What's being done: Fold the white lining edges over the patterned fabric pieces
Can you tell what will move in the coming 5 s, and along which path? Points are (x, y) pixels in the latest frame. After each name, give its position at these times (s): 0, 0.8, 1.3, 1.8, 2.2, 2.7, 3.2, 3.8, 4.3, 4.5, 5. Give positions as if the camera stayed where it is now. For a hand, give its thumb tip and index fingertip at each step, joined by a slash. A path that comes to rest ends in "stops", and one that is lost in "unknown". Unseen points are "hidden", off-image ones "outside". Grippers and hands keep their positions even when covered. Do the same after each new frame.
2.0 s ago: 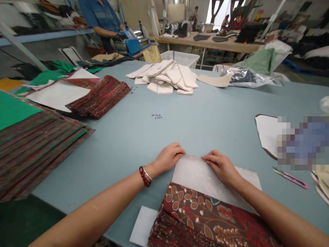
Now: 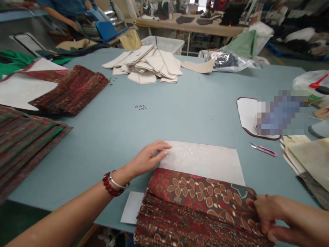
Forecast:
white-lined patterned fabric piece: (202, 161) (204, 156) (198, 164) (202, 160) (198, 160) (199, 162) (202, 161) (200, 161) (208, 191) (202, 189) (202, 189)
white-lined patterned fabric piece: hidden hidden hidden hidden hidden hidden hidden hidden (196, 162) (196, 162) (198, 155)
left hand: (167, 156)/(173, 151) (165, 155)/(165, 160) (169, 145)/(170, 147) (168, 141)/(170, 138) (168, 142)/(172, 144) (172, 148)/(180, 146) (163, 147)/(169, 147) (158, 147)/(169, 144) (176, 187)/(185, 171) (167, 198)/(178, 175) (164, 156)/(163, 160)
right hand: (269, 229)/(270, 231) (176, 161)/(176, 164) (167, 146)/(166, 143) (206, 147)/(212, 151) (198, 146)/(191, 146) (196, 150)/(185, 146) (227, 154)/(218, 153) (235, 151)/(237, 155) (225, 187)/(237, 196) (187, 159)/(181, 159) (176, 160)/(179, 162)

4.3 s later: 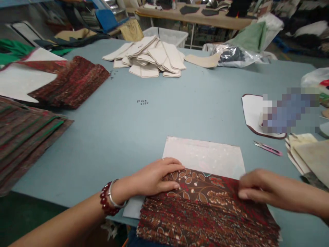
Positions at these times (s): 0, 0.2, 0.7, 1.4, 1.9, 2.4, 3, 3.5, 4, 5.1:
white-lined patterned fabric piece: (204, 156) (204, 156) (203, 152) (205, 152) (198, 160) (204, 156) (200, 157) (201, 157) (203, 158) (207, 187)
left hand: (179, 184)/(188, 167) (169, 193)/(181, 171) (166, 152)/(165, 156) (169, 148)/(166, 155) (174, 140)/(175, 141) (171, 138)/(172, 137) (171, 140)/(175, 142) (172, 143)/(177, 144) (163, 141)/(170, 142) (180, 190)/(190, 170)
right hand: (228, 184)/(240, 194) (189, 156)/(183, 155) (178, 156)/(181, 159) (180, 156)/(180, 159) (176, 145)/(175, 139) (217, 146)/(225, 148) (202, 145)/(194, 144) (207, 148)/(201, 147) (237, 152)/(227, 152) unknown

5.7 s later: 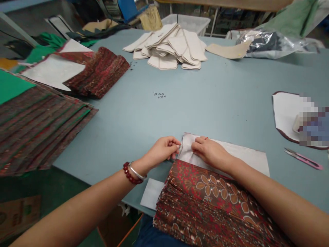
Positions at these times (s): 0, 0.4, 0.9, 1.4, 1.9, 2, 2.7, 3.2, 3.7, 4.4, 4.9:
white-lined patterned fabric piece: (227, 155) (220, 165) (221, 156) (219, 160) (220, 162) (219, 162) (220, 159) (222, 160) (227, 198) (220, 189) (220, 189)
left hand: (180, 147)/(180, 148) (194, 138)/(194, 139) (190, 136)/(187, 137) (188, 134)/(192, 136) (192, 141)/(199, 141) (190, 140)/(195, 141) (178, 138)/(188, 137) (178, 136)/(187, 133) (189, 193)/(202, 173) (191, 140)/(191, 146) (191, 139)/(190, 141)
right hand: (196, 151)/(196, 154) (196, 144)/(197, 140) (243, 157)/(254, 156) (215, 141)/(208, 140) (213, 148)/(205, 144) (217, 148)/(211, 146) (272, 162)/(257, 158) (270, 165)/(273, 171) (239, 175)/(247, 182) (195, 153)/(195, 155) (204, 148)/(208, 146)

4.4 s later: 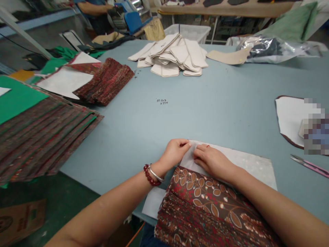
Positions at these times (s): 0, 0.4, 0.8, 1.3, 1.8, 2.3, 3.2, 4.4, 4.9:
white-lined patterned fabric piece: (232, 162) (222, 168) (225, 165) (221, 167) (222, 167) (223, 165) (229, 201) hidden hidden
white-lined patterned fabric piece: hidden hidden hidden hidden hidden hidden (227, 166) (221, 152) (204, 150)
left hand: (192, 146)/(192, 152) (192, 145)/(192, 147) (191, 140)/(192, 135) (189, 142)/(193, 144) (190, 146)/(195, 147) (180, 144)/(188, 144) (190, 194)/(202, 176) (192, 142)/(185, 149) (184, 143)/(184, 147)
right hand: (197, 159)/(197, 161) (206, 154)/(210, 152) (221, 149)/(223, 149) (220, 151)/(211, 148) (227, 155)/(220, 154) (275, 167)/(260, 164) (250, 197)/(261, 209) unknown

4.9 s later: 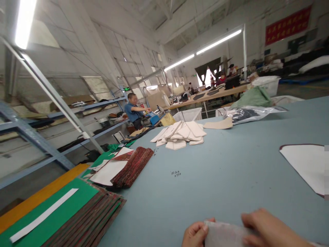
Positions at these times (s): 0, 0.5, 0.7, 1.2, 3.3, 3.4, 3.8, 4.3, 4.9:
white-lined patterned fabric piece: (236, 237) (247, 244) outside outside outside outside stops
left hand: (206, 226)/(209, 233) (214, 224)/(211, 213) (208, 223)/(214, 223) (215, 230)/(226, 227) outside outside outside (217, 226)/(219, 239) (212, 222)/(211, 227)
right hand: (253, 241)/(253, 242) (256, 237)/(257, 239) (238, 229)/(233, 235) (241, 237)/(230, 228) unknown

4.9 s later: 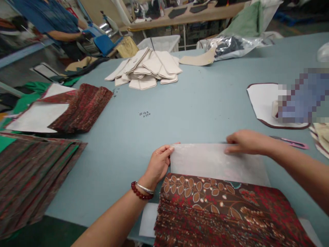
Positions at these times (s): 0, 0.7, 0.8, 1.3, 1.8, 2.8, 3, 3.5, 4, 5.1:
white-lined patterned fabric piece: (217, 163) (210, 164) (210, 164) (213, 165) (218, 163) (227, 201) (217, 198) stops
white-lined patterned fabric piece: hidden hidden hidden hidden hidden (217, 173) (217, 173) (213, 163) (226, 157) (212, 164)
left hand: (175, 148)/(174, 152) (175, 148)/(181, 148) (176, 150)/(182, 149) (177, 153)/(181, 149) (168, 151)/(176, 149) (187, 203)/(196, 180) (181, 207)/(192, 184) (173, 160)/(173, 163) (179, 151)/(180, 152) (177, 145)/(179, 146)
right hand: (224, 151)/(231, 151) (204, 146)/(198, 149) (204, 149)/(197, 151) (212, 153)/(209, 154) (254, 154)/(245, 155) (273, 216)/(292, 221) (198, 163)/(199, 169) (184, 163)/(186, 164) (178, 156)/(179, 149) (198, 146)/(193, 146)

